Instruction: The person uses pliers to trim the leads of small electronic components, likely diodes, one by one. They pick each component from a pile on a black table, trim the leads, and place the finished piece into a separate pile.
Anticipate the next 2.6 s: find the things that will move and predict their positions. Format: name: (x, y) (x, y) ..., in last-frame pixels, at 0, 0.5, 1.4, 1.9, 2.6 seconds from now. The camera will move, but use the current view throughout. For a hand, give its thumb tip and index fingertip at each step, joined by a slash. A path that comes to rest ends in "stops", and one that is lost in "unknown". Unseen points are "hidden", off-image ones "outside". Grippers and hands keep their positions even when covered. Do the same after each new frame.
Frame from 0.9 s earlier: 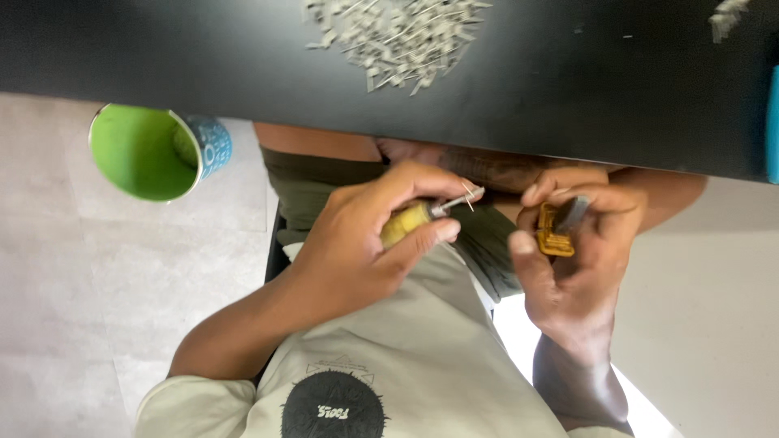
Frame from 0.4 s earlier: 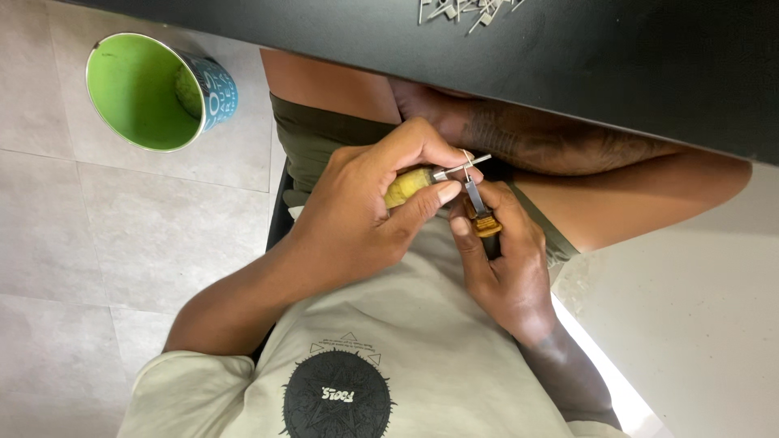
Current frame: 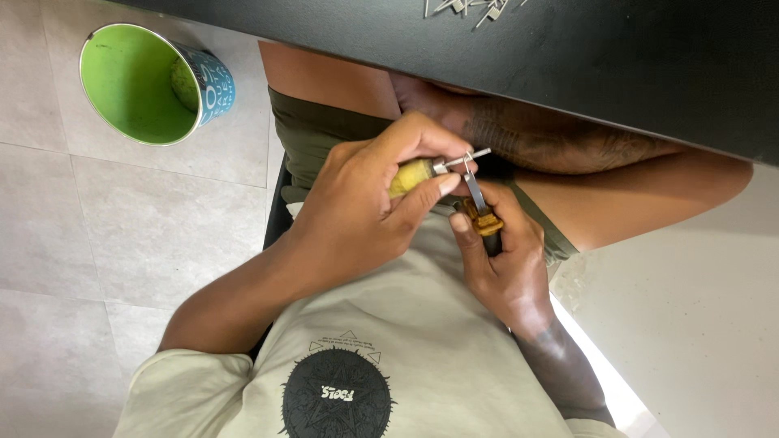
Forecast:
yellow-handled screwdriver: (422, 172) (429, 159) (441, 179) (420, 192) hidden
orange and black utility knife: (486, 219) (484, 216) (495, 221) (496, 243) (535, 314)
small grey component: (469, 161) (468, 155) (474, 171) (473, 187) (471, 355)
left hand: (453, 177)/(463, 160) (441, 162)/(452, 148) (466, 176)/(465, 182) (472, 185)/(462, 211) (492, 348)/(440, 380)
right hand: (457, 217)/(463, 184) (458, 211)/(458, 184) (464, 218)/(462, 196) (468, 235)/(468, 210) (541, 280)/(503, 275)

